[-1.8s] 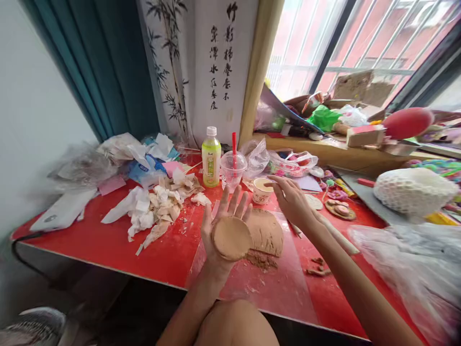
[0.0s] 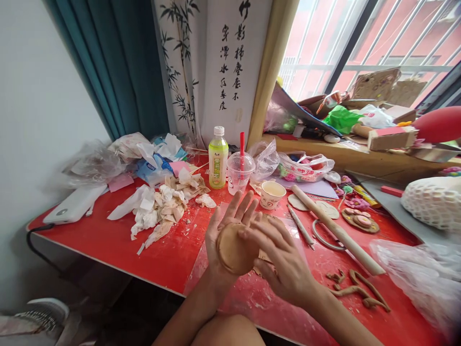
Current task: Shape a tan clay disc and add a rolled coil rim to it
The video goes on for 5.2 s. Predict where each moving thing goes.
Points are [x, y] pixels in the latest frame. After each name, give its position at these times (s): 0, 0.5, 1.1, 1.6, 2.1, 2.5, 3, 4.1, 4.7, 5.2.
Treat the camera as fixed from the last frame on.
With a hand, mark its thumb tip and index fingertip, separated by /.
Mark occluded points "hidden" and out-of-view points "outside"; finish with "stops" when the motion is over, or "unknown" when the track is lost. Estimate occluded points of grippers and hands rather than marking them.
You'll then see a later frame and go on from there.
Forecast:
tan clay disc: [237, 248] [241, 249] [245, 250] [245, 255] [246, 252] [242, 250] [237, 249] [240, 249] [239, 250] [236, 249]
left hand: [220, 207]/[237, 190] [225, 208]/[245, 193] [230, 208]/[248, 194] [232, 207]/[254, 197] [228, 208]/[252, 196] [226, 206]/[248, 196] [220, 206]/[243, 194] [221, 207]/[245, 192] [217, 208]/[242, 192] [218, 213]/[232, 193]
right hand: [257, 264]/[245, 237] [246, 293]/[229, 258] [246, 283]/[232, 249] [250, 267]/[238, 238] [252, 305]/[232, 272] [254, 305]/[232, 263] [256, 289]/[237, 251] [246, 300]/[232, 254] [254, 289]/[237, 249] [262, 231]/[237, 233]

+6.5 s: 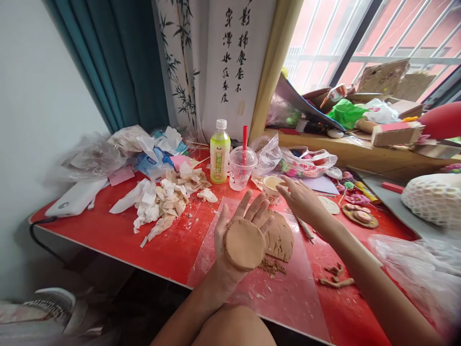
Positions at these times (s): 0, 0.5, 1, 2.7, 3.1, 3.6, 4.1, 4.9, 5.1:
left hand: [227, 205]/[250, 192] [227, 204]/[250, 192] [232, 205]/[252, 194] [236, 205]/[260, 195] [232, 206]/[257, 195] [228, 207]/[246, 192] [223, 207]/[244, 190] [215, 207]/[237, 188] [216, 206]/[237, 188]
right hand: [277, 187]/[278, 177] [277, 191]/[275, 184] [266, 237]/[255, 214] [253, 263]/[242, 226] [252, 258]/[247, 223] [254, 259]/[250, 224] [268, 253]/[264, 219] [273, 257]/[267, 212] [252, 302]/[236, 250]

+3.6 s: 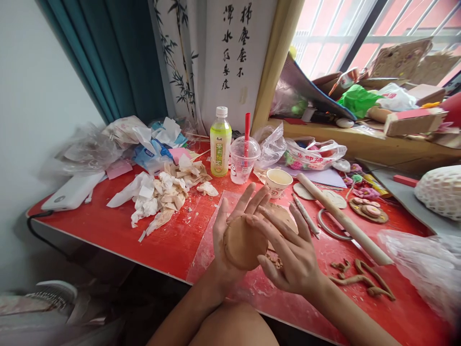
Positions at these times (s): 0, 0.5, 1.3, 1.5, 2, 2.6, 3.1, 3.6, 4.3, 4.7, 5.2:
tan clay disc: [245, 242] [243, 240] [239, 238] [239, 237] [241, 238] [240, 238] [242, 239] [248, 235] [296, 215] [297, 217] [301, 215]
left hand: [229, 201]/[248, 185] [223, 201]/[246, 183] [215, 201]/[238, 180] [215, 200]/[238, 180] [220, 200]/[244, 181] [222, 201]/[243, 182] [227, 198]/[249, 182] [242, 192]/[260, 178] [299, 209]/[311, 182] [293, 240]/[311, 215] [291, 238]/[306, 211]
right hand: [256, 257]/[252, 220] [272, 250]/[268, 214] [277, 254]/[271, 206] [254, 302]/[237, 248] [250, 276]/[245, 219] [254, 282]/[249, 223] [242, 293]/[235, 231] [308, 235]/[283, 192] [326, 195]/[292, 185] [327, 194]/[290, 183] [336, 192]/[296, 180]

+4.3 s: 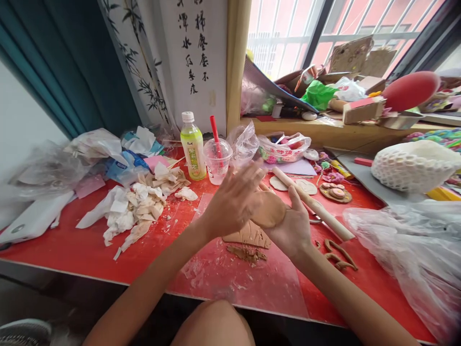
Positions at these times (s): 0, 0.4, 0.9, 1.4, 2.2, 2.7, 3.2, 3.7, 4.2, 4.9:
tan clay disc: [267, 209] [266, 210] [269, 208] [269, 208] [262, 213] [256, 216] [250, 211] [248, 203] [251, 199] [248, 205]
left hand: [262, 203]/[269, 176] [264, 233]/[277, 207] [262, 230]/[272, 203] [261, 227]/[267, 199] [252, 209]/[249, 184] [251, 203]/[250, 203] [246, 203]/[246, 196] [248, 207]/[247, 202] [248, 202]/[245, 196] [246, 200]/[247, 193]
right hand: [288, 186]/[260, 181] [288, 185]/[258, 179] [294, 182]/[262, 176] [297, 181]/[263, 175] [286, 184]/[253, 183] [271, 186]/[247, 192] [251, 207]/[244, 196] [254, 204]/[251, 202] [254, 202]/[251, 201] [252, 204]/[251, 209]

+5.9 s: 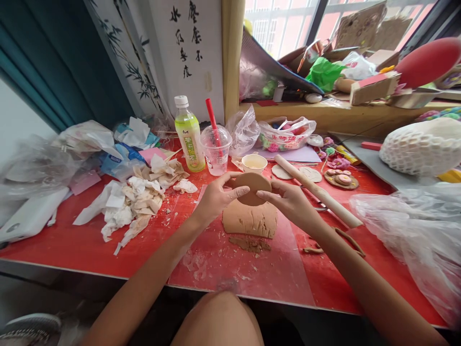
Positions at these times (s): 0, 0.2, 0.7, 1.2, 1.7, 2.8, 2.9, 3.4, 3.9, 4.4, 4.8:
tan clay disc: [252, 188] [253, 194] [251, 196] [250, 188] [249, 195] [248, 193] [250, 193] [253, 189] [249, 189] [261, 199] [264, 194]
left hand: [250, 189]/[249, 178] [250, 191]/[248, 193] [251, 191]/[247, 191] [248, 187]/[245, 187] [248, 189]/[248, 188] [248, 188]/[245, 187] [251, 191]/[248, 186] [250, 191]/[247, 183] [252, 193]/[246, 185] [260, 218]/[265, 187] [254, 212]/[264, 189]
right hand: [257, 193]/[254, 192] [258, 193]/[259, 193] [257, 193]/[254, 195] [256, 194]/[251, 191] [254, 195]/[251, 184] [255, 196]/[250, 190] [255, 195]/[251, 195] [259, 190]/[258, 193] [256, 193]/[255, 197] [275, 174]/[252, 190] [285, 169]/[257, 175]

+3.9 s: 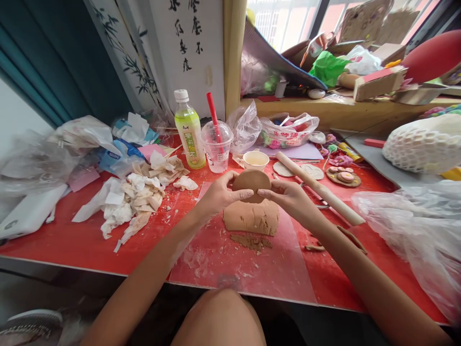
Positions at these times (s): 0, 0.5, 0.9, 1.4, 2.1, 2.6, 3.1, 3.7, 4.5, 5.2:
tan clay disc: [251, 185] [264, 196] [266, 191] [265, 192] [260, 195] [257, 197] [256, 198] [261, 192] [259, 193] [259, 196]
left hand: [254, 190]/[248, 182] [262, 215]/[268, 184] [257, 209]/[266, 186] [263, 213]/[265, 181] [259, 208]/[263, 192] [238, 197]/[255, 195] [239, 196]/[254, 197] [263, 217]/[270, 188] [268, 227]/[274, 188] [264, 206]/[264, 175]
right hand: [259, 190]/[257, 194] [278, 171]/[254, 187] [289, 165]/[259, 172] [287, 166]/[255, 178] [281, 172]/[260, 179] [276, 175]/[256, 178] [276, 175]/[255, 178] [286, 172]/[266, 172] [286, 173]/[263, 174] [284, 173]/[265, 178]

